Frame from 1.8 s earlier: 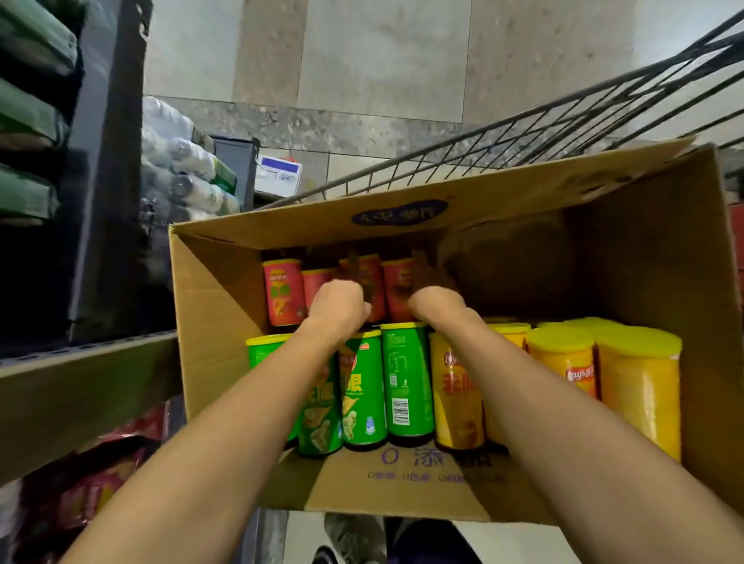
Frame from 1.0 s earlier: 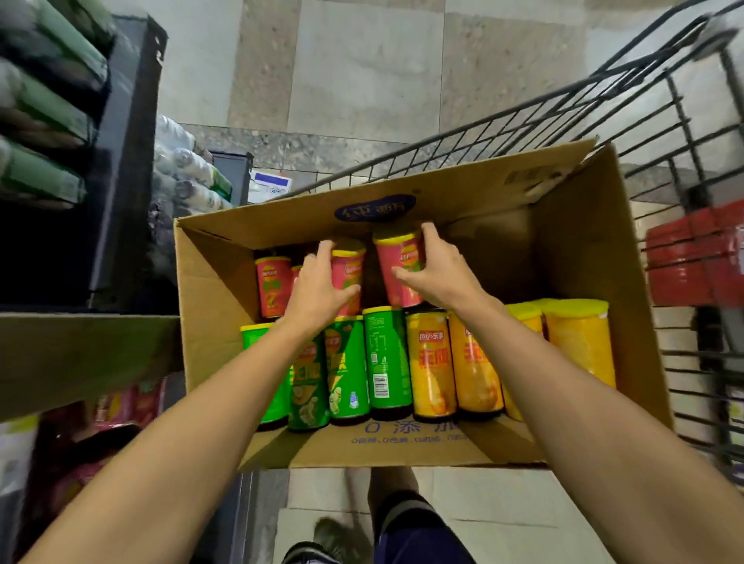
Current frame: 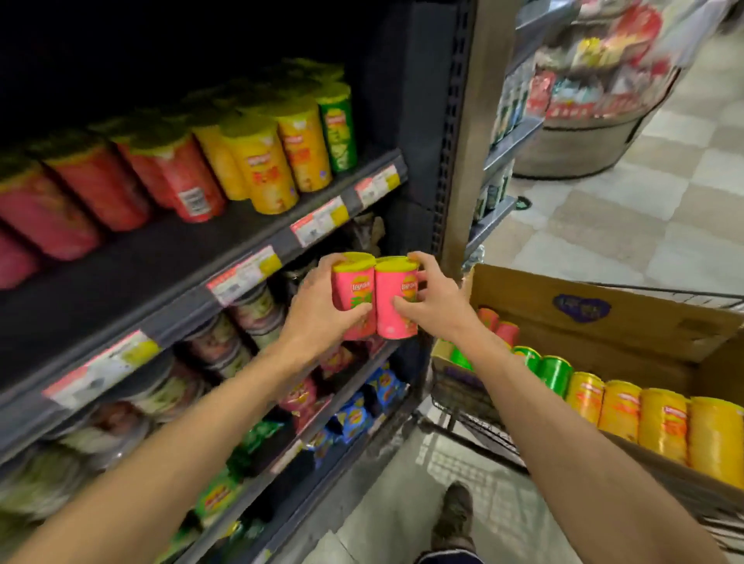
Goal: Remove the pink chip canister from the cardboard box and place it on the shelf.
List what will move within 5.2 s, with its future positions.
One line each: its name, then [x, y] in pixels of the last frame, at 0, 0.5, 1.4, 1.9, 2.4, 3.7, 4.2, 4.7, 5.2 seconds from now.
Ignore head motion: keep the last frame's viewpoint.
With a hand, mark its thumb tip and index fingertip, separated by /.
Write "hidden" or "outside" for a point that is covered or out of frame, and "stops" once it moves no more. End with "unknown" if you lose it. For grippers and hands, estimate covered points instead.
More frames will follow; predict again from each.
pink chip canister: [355, 295] [48, 357] outside outside outside outside outside outside outside
pink chip canister: [396, 297] [144, 329] [5, 295] [17, 291] [41, 256] [27, 232] stops
left hand: [369, 308]/[354, 260] [81, 379]/outside outside outside [0, 334]/outside outside outside outside [1, 280]/outside
right hand: [392, 300]/[404, 255] [150, 335]/[146, 253] [10, 306]/outside outside/[25, 227] [44, 267]/[51, 194] [49, 259]/[79, 180] [124, 290]/[156, 295] [126, 287]/[153, 295] [130, 289]/[154, 294]

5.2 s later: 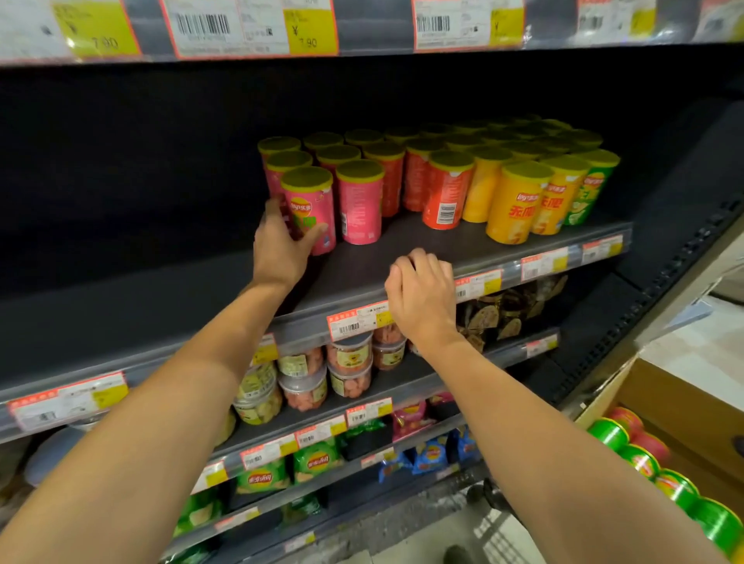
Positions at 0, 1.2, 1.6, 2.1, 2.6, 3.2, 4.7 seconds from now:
pink chip canister: [624, 421] [624, 421] [624, 421] [624, 421] [633, 426] [656, 419] [368, 335]
pink chip canister: [650, 448] [650, 448] [650, 448] [650, 448] [646, 458] [686, 446] [427, 321]
left hand: [325, 226]/[290, 201] [713, 379]/[702, 369] [706, 437]/[684, 430] [637, 427]/[629, 421] [647, 440]/[634, 420] [668, 425]/[653, 404] [408, 328]/[363, 281]
right hand: [400, 264]/[404, 274] [702, 393]/[714, 374] [725, 458]/[736, 454] [653, 435]/[651, 445] [638, 440]/[654, 452] [679, 435]/[687, 451] [409, 321]/[426, 265]

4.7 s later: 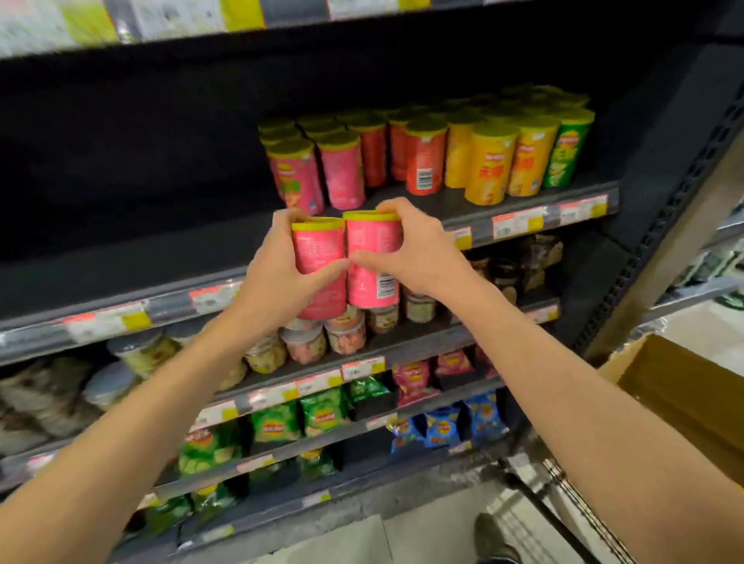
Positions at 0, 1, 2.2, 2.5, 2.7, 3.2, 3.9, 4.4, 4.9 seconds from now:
pink chip canister: [320, 267] [261, 209] [255, 219] [254, 219] [254, 219] [254, 219] [274, 212] [306, 196] [306, 194]
pink chip canister: [373, 258] [309, 200] [327, 199] [351, 189] [353, 185] stops
left hand: [350, 260]/[312, 220] [295, 212]/[244, 171] [279, 227]/[235, 182] [278, 229]/[235, 182] [278, 230]/[235, 182] [279, 230]/[235, 182] [288, 225]/[259, 174] [320, 207]/[293, 161] [321, 210]/[279, 151]
right hand: [352, 255]/[375, 211] [293, 205]/[314, 151] [313, 212]/[334, 163] [340, 203]/[360, 152] [339, 200]/[366, 147] [333, 204]/[383, 146] [354, 243]/[385, 234] stops

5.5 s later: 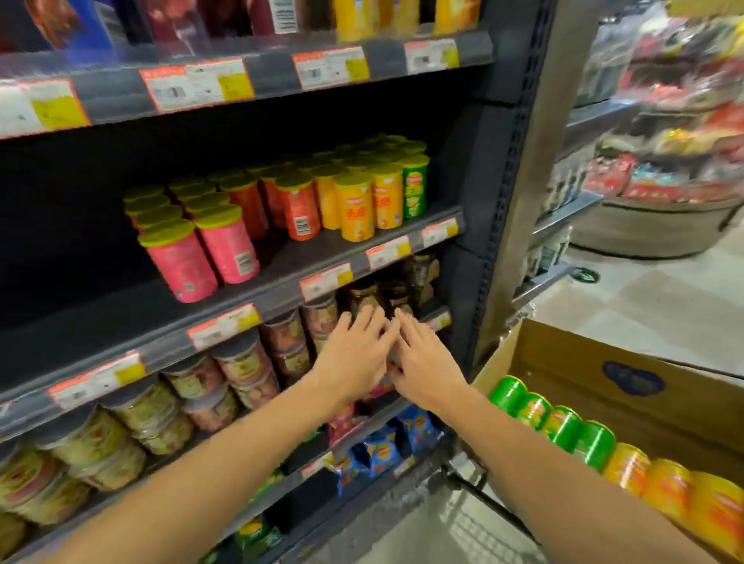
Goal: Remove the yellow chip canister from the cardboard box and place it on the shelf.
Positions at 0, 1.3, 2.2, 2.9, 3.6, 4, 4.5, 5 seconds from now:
yellow chip canister: [667, 488] [667, 488] [721, 531] [722, 531] [710, 510] [671, 471] [521, 458] outside
yellow chip canister: [718, 514] [718, 514] outside outside outside [724, 504] [552, 454] [296, 522]
left hand: [376, 365]/[384, 322] [720, 521]/[722, 486] [738, 511]/[717, 478] outside/[733, 484] outside/[719, 454] [717, 473]/[685, 419] [565, 454]/[519, 386] outside/[115, 533]
right hand: [386, 360]/[389, 320] outside outside outside outside outside [592, 481]/[593, 388] outside/[290, 459]

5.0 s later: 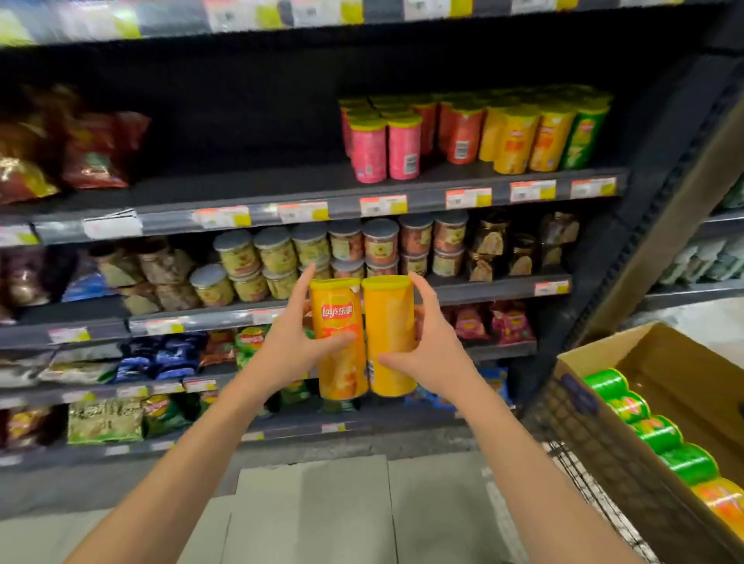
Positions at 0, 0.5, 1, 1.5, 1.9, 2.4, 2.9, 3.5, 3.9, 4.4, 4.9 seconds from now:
yellow chip canister: [339, 338] [210, 265] [224, 138] [246, 143] [241, 141] [239, 139] [243, 143] [245, 143] [242, 140] [242, 139] [249, 134]
yellow chip canister: [389, 335] [259, 256] [265, 137] [279, 141] [279, 143] [287, 138] [305, 126] [312, 114] stops
left hand: [357, 332]/[314, 260] [237, 256]/[167, 195] [248, 137]/[203, 80] [268, 147]/[231, 98] [266, 153]/[230, 103] [265, 154]/[226, 102] [266, 155]/[228, 105] [268, 158]/[231, 107] [266, 156]/[229, 104] [268, 157]/[230, 105] [269, 151]/[237, 100]
right hand: [372, 355]/[411, 267] [246, 276]/[269, 190] [254, 158]/[280, 81] [273, 160]/[290, 95] [266, 156]/[295, 106] [277, 150]/[302, 102] [294, 134]/[322, 96] [304, 127]/[326, 89] [305, 125]/[328, 87] [289, 139]/[307, 117] [298, 176]/[320, 188]

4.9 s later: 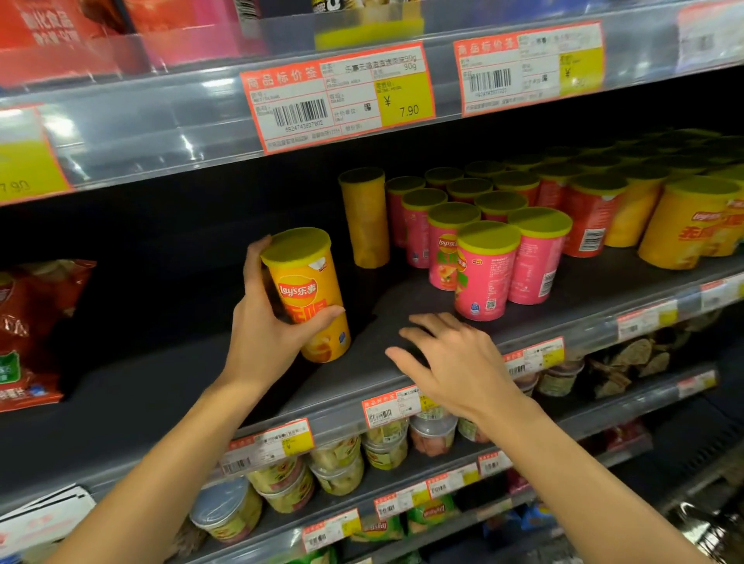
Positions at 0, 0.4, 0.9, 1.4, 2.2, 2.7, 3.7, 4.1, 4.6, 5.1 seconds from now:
yellow chip canister: [308, 294] [320, 255] [325, 229] [323, 228] [319, 245] [319, 245] hidden hidden hidden hidden
left hand: [342, 313]/[279, 237] [348, 265]/[295, 204] [350, 239]/[297, 187] [347, 234]/[288, 183] [393, 413]/[384, 362] outside/[630, 543] outside outside outside outside
right hand: [391, 340]/[409, 334] [392, 335]/[410, 331] [398, 337]/[411, 331] [404, 340]/[408, 337] [407, 391]/[411, 344] outside/[686, 563] outside outside outside outside

